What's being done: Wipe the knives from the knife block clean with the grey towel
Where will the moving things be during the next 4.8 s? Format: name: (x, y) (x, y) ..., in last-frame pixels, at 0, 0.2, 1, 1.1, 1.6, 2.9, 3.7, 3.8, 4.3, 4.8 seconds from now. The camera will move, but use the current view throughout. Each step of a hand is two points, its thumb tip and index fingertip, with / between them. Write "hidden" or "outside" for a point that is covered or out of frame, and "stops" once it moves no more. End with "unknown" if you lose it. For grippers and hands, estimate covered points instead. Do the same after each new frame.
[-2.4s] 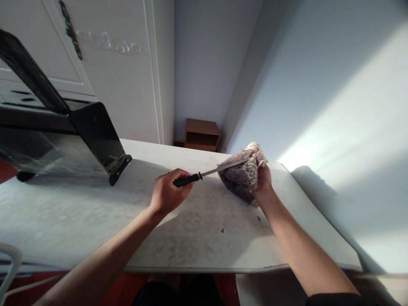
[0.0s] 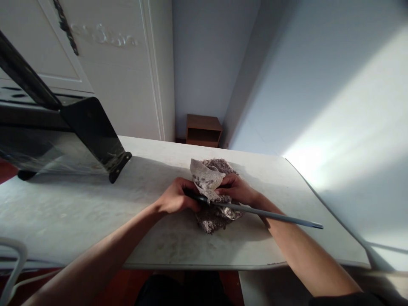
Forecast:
black-handled honing steel: (249, 210) (252, 205) (244, 184) (244, 184) (240, 166) (237, 163) (244, 173) (243, 172) (243, 172) (214, 144)
left hand: (200, 206)/(203, 202) (201, 205)/(204, 199) (200, 195)/(198, 191) (201, 194)/(198, 190) (205, 185)/(204, 187) (198, 184)/(200, 179) (197, 185)/(196, 182) (197, 185)/(196, 182) (200, 184)/(193, 181) (191, 172)/(185, 171)
right hand: (214, 194)/(209, 193) (214, 190)/(209, 192) (216, 185)/(212, 186) (216, 184)/(211, 184) (220, 177)/(218, 177) (212, 180)/(207, 177) (213, 178)/(208, 175) (213, 179)/(207, 175) (212, 180)/(209, 181) (214, 176)/(210, 177)

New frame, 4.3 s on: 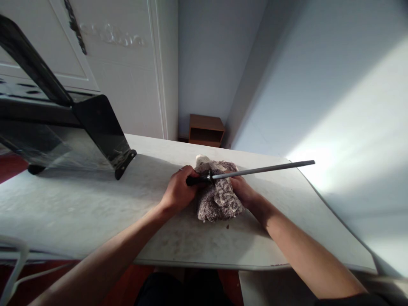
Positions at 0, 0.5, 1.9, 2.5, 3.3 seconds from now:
black-handled honing steel: (247, 172) (219, 144) (223, 146) (210, 148) (169, 182)
grey patterned towel: (217, 192) (218, 192) (224, 183) (221, 181) (222, 187)
left hand: (204, 183)/(197, 180) (195, 171)/(189, 170) (196, 171)/(191, 170) (184, 165)/(182, 162) (131, 208)/(130, 198)
right hand: (216, 179)/(214, 180) (218, 175)/(214, 176) (229, 166)/(226, 163) (225, 167)/(223, 167) (231, 166)/(227, 165)

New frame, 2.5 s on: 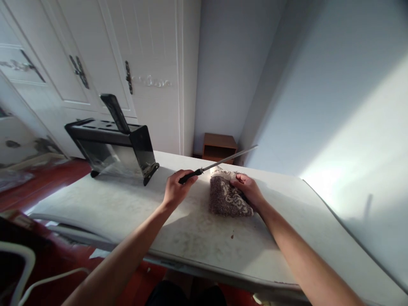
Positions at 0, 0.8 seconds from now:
black-handled honing steel: (218, 163) (185, 188)
left hand: (197, 177)/(195, 174) (157, 205)/(156, 198)

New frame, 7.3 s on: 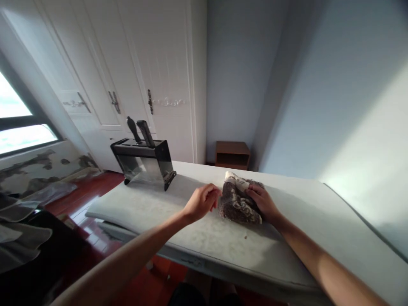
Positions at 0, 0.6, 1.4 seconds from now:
grey patterned towel: (240, 200) (318, 237) (367, 246)
left hand: (220, 192)/(219, 199) (237, 196)/(229, 206) (225, 189)/(223, 196)
right hand: (246, 190)/(244, 193) (323, 217)/(334, 228) (267, 199)/(262, 198)

